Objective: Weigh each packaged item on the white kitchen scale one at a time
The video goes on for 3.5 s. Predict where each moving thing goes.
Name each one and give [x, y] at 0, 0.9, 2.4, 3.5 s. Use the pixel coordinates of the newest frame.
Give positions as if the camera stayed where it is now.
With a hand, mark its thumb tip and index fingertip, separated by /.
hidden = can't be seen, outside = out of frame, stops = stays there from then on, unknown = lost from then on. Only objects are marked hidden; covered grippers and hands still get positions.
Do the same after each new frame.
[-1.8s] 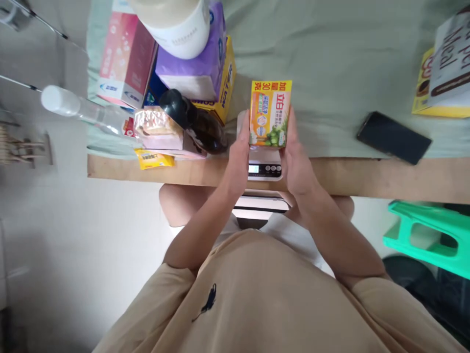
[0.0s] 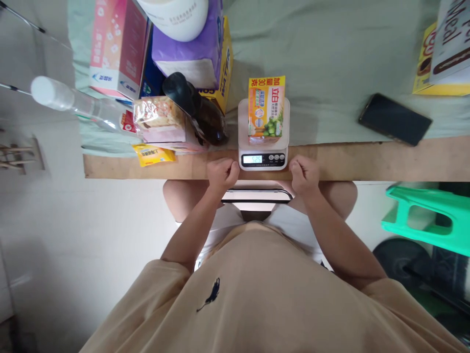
orange and yellow soap pack: [266, 109] [266, 109] [258, 167] [189, 169]
left hand: [235, 162]/[225, 176] [236, 168]/[228, 177] [272, 249]/[238, 188] [202, 205]/[186, 185]
right hand: [289, 160]/[292, 174] [284, 159]/[294, 174] [259, 185]/[257, 154] [208, 191]/[212, 175]

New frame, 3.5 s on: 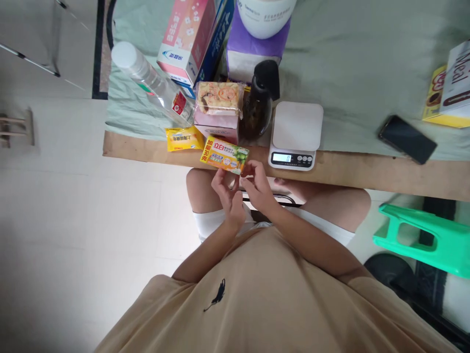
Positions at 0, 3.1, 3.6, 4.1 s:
white Super Meal box: [457, 80] [304, 115] stops
left hand: [238, 191]/[221, 171] [293, 161]/[286, 134] [269, 168]/[258, 180] [268, 169]/[260, 179]
right hand: [240, 179]/[244, 165] [320, 169]/[319, 146] [328, 167]/[324, 177] [317, 167]/[315, 173]

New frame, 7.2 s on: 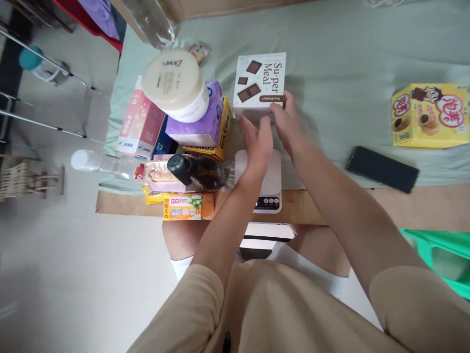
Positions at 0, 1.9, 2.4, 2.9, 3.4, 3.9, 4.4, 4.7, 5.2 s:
yellow puff snack box: [430, 115] outside [270, 166] [258, 173] [258, 177] stops
left hand: [266, 120]/[248, 112] outside/[462, 99] unknown

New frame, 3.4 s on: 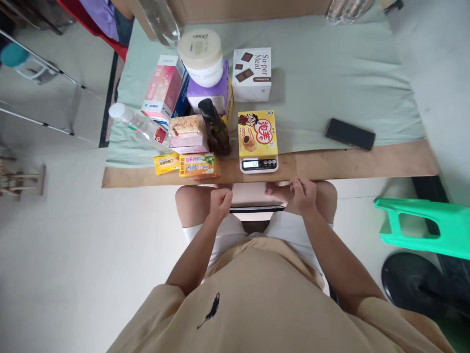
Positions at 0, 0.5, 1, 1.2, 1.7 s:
left hand: [235, 191]/[234, 188] [237, 180]/[226, 192] [241, 177]/[230, 189] [243, 177]/[232, 190] [255, 175]/[241, 155]
right hand: [293, 180]/[289, 186] [285, 180]/[282, 186] [291, 170]/[285, 177] [288, 168]/[283, 177] [279, 162]/[281, 152]

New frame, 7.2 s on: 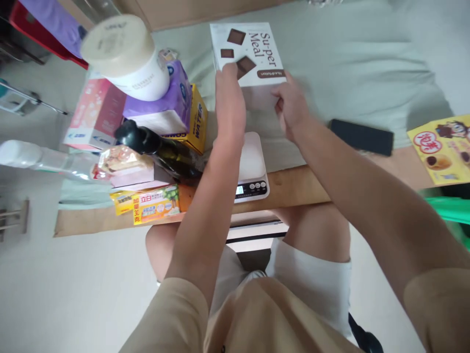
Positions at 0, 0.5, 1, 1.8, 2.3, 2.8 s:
white Super Meal box: hidden [234, 138] [236, 148] stops

